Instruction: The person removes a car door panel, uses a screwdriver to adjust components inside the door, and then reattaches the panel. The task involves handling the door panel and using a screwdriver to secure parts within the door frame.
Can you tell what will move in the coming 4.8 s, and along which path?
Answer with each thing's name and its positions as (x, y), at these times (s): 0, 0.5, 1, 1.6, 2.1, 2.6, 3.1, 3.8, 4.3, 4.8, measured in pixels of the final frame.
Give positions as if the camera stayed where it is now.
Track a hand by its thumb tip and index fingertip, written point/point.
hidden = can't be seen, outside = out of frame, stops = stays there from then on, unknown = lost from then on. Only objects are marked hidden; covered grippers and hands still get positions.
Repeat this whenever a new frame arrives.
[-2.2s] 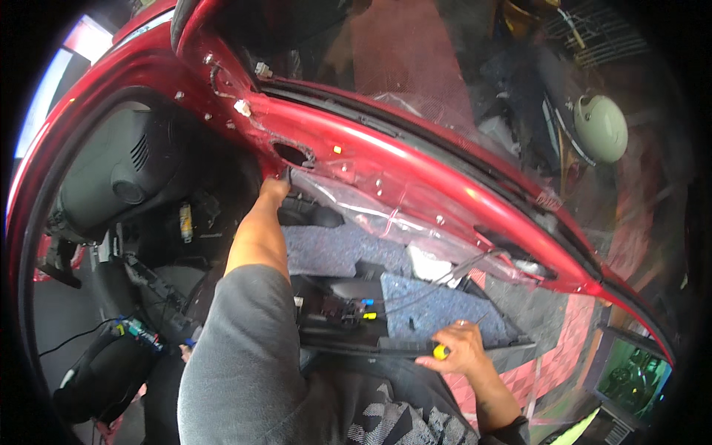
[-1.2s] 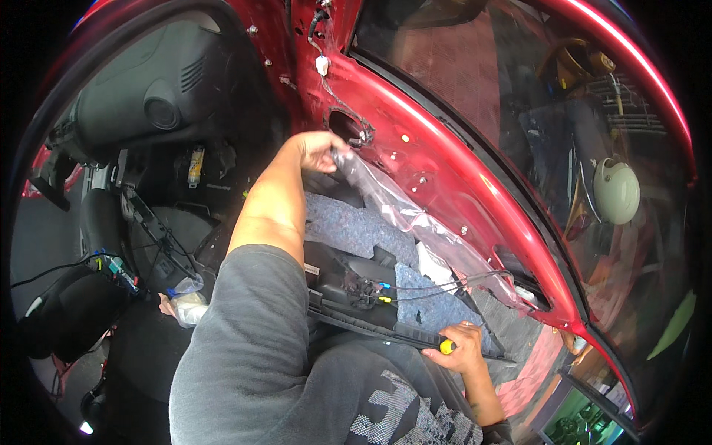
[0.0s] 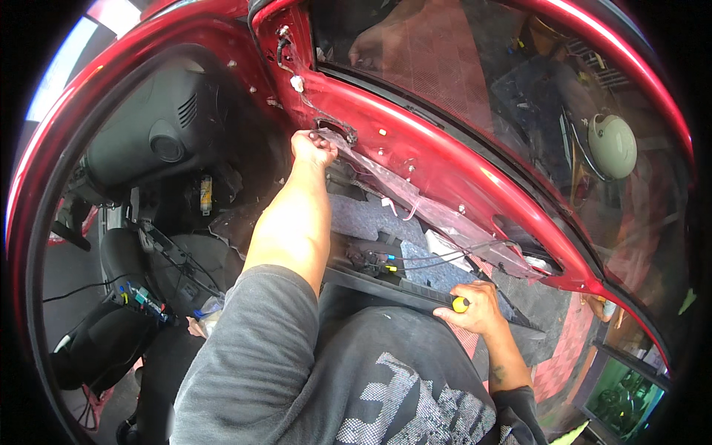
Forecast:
dark grey door trim panel: (395, 273) (422, 272) (435, 280) (443, 285) (473, 284) (485, 222) (495, 225) (503, 274) (485, 263) (471, 278)
yellow and black screwdriver: (461, 304) (452, 304) (450, 299) (452, 298) (443, 279) hidden hidden (542, 289) (539, 306) (520, 322)
clear plastic sheet: (421, 206) (443, 216) (460, 227) (470, 233) (530, 283) stops
left hand: (311, 132)/(309, 138) (296, 107)/(312, 103) (317, 142)/(316, 145) (433, 197)/(415, 190) (439, 222)/(414, 223) (416, 134)/(390, 128) (432, 153)/(409, 140) (358, 172)/(370, 161) (366, 179)/(380, 171) (375, 211)/(360, 199)
right hand: (435, 315)/(456, 301) (433, 314)/(459, 306) (433, 313)/(455, 303) (437, 313)/(455, 300) (430, 299)/(446, 276) (432, 189)/(438, 170) (435, 175)/(445, 157) (543, 293)/(549, 281) (532, 314)/(546, 297) (518, 328)/(525, 312)

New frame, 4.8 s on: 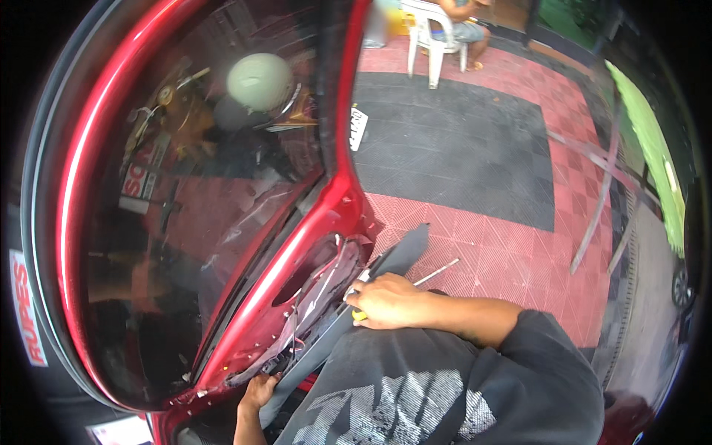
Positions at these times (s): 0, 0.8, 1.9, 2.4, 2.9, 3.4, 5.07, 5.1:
dark grey door trim panel: (334, 332) (391, 266) (397, 267) (400, 263) (398, 263) (345, 310) (333, 339) (332, 339)
yellow and black screwdriver: (360, 317) (364, 318) (371, 319) (370, 319) (368, 319) (382, 322) (398, 308) (398, 307)
clear plastic sheet: (317, 303) (318, 284) (320, 290) (315, 294) (312, 295) (316, 309) stops
left hand: (277, 380)/(274, 380) (368, 213)/(375, 218) (366, 213)/(371, 217) (366, 214)/(368, 219) (366, 217)/(373, 217) (295, 279)/(312, 290) (301, 379)/(296, 392) (301, 378)/(296, 393)
right hand: (363, 325)/(357, 305) (363, 324)/(359, 304) (370, 325)/(368, 307) (372, 324)/(368, 307) (376, 323)/(367, 306) (379, 328)/(377, 309) (387, 321)/(388, 305) (387, 320)/(388, 304)

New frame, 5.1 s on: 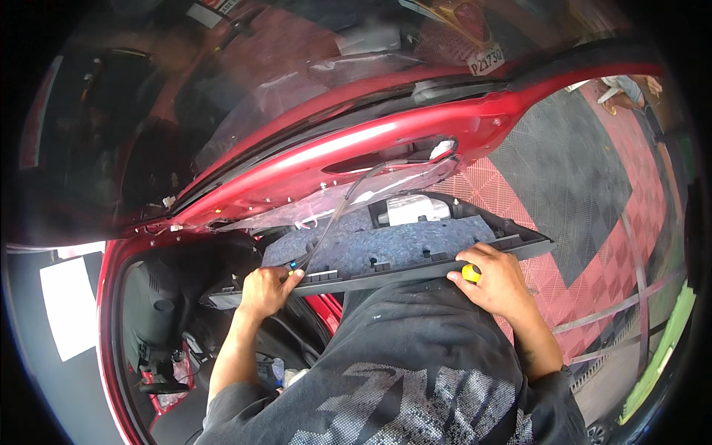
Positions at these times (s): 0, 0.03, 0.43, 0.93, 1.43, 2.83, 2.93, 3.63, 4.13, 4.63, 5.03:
dark grey door trim panel: (373, 254) (372, 254) (374, 257) (360, 261) (332, 274) (305, 263) (303, 262) (347, 260) (373, 241) (396, 225) (401, 232)
yellow and black screwdriver: (472, 273) (472, 271) (476, 263) (483, 263) (495, 256) (491, 247) (487, 250) (491, 229) (488, 201) (468, 233) (477, 317)
left hand: (302, 275)/(285, 285) (302, 274)/(284, 285) (307, 278)/(286, 291) (315, 284)/(295, 297) (320, 282)/(309, 291) (303, 284)/(276, 276) (302, 285)/(277, 275) (352, 274)/(329, 272) (377, 256)/(355, 247) (359, 259)/(337, 250) (348, 258)/(329, 240)
right hand: (452, 278)/(462, 260) (453, 277)/(463, 259) (458, 267)/(468, 253) (465, 266)/(475, 256) (480, 265)/(486, 253) (469, 254)/(478, 242) (465, 255)/(474, 242) (477, 241)/(484, 231) (481, 218)/(485, 207) (466, 239)/(464, 214) (468, 314)/(478, 316)

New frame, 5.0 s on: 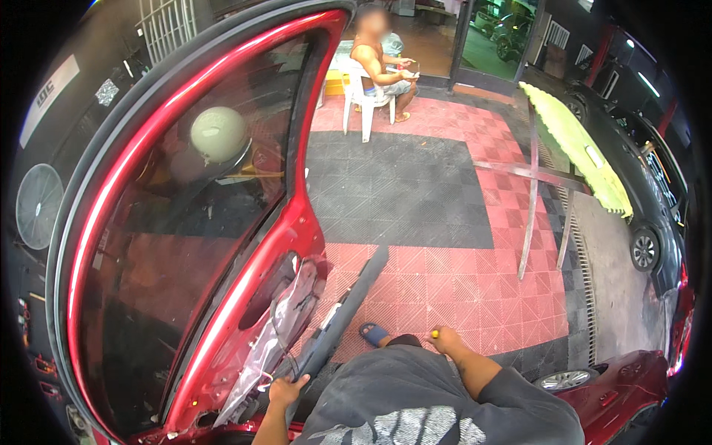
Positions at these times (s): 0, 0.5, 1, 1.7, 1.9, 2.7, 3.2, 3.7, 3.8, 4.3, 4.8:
dark grey door trim panel: (328, 336) (324, 340) (334, 335) (332, 340) (320, 341) (311, 358) (307, 369) (295, 378) (294, 382) (279, 386) (276, 375)
yellow and black screwdriver: (435, 334) (423, 219) (424, 280) (441, 336) (441, 331) (425, 326) (431, 297) (416, 312) (374, 345) (297, 377) (295, 382)
clear plastic sheet: (273, 339) (273, 339) (273, 339) (273, 339) (273, 339) (273, 339) (273, 339) (273, 339) (273, 339) (273, 339) (278, 354)
left hand: (309, 379)/(290, 381) (303, 379)/(285, 385) (305, 379)/(287, 387) (310, 375)/(293, 381) (315, 375)/(295, 374) (321, 387)/(302, 383) (322, 396)/(305, 394) (326, 385)/(313, 389) (319, 384)/(308, 388) (299, 391)/(297, 393) (278, 355)/(276, 350)
right hand: (425, 338)/(436, 333) (414, 237)/(417, 219) (410, 286)/(417, 272) (440, 333)/(441, 331) (444, 339)/(448, 330) (422, 326)/(428, 321) (434, 294)/(437, 299) (411, 323)/(413, 320) (366, 348)/(366, 341) (301, 385)/(305, 379) (297, 386)/(299, 377)

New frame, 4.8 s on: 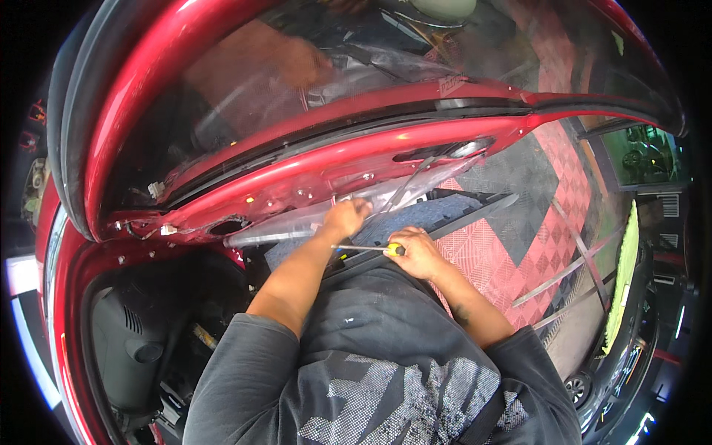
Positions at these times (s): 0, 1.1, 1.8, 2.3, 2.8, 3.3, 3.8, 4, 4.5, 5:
dark grey door trim panel: (384, 230) (417, 206) stops
yellow and black screwdriver: (386, 249) (400, 232) (395, 237) (398, 230) (387, 226) stops
clear plastic sheet: (356, 206) (360, 199) (415, 182) stops
left hand: (370, 209)/(362, 201) (372, 207)/(367, 203) (352, 193)/(350, 193) (352, 186)/(357, 183) (356, 182)/(362, 181) (360, 195)/(369, 192) (356, 182)/(363, 184) stops
right hand: (386, 255)/(392, 247) (398, 245)/(404, 239) (399, 257)/(404, 245) (400, 248)/(404, 243) (390, 239)/(393, 239) (390, 241)/(393, 240) (394, 236)/(394, 240) (393, 236)/(393, 240) (390, 238)/(390, 243) (393, 234)/(384, 242)

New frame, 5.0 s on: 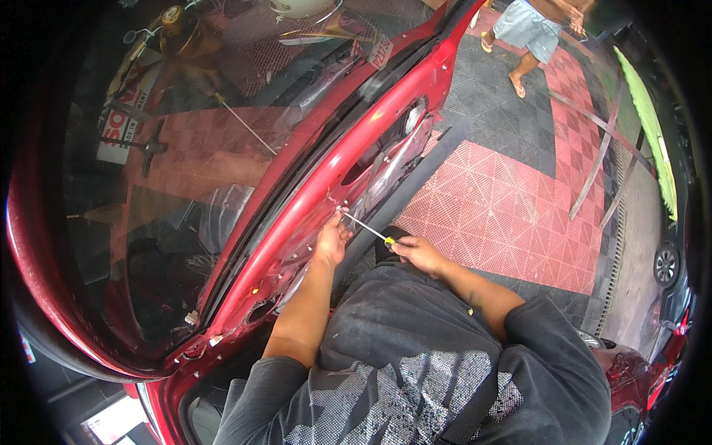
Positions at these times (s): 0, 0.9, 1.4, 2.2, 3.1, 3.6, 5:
dark grey door trim panel: (378, 219) (378, 219) (378, 219) (380, 213) (383, 229) (369, 240) (377, 265)
yellow and black screwdriver: (386, 239) (385, 240) (384, 242) (384, 244) (385, 248) (385, 247) (471, 292)
left hand: (337, 211)/(346, 210) (340, 216)/(347, 212) (342, 221)/(344, 221) (366, 240)/(355, 246) (369, 258)/(346, 254) (372, 260)/(349, 257) (342, 260)/(324, 253)
right hand: (392, 244)/(390, 253) (386, 250)/(392, 242) (382, 240)/(377, 246) (369, 231)/(363, 242) (355, 228)/(364, 234) (340, 216)/(344, 217) (502, 229)/(496, 230)

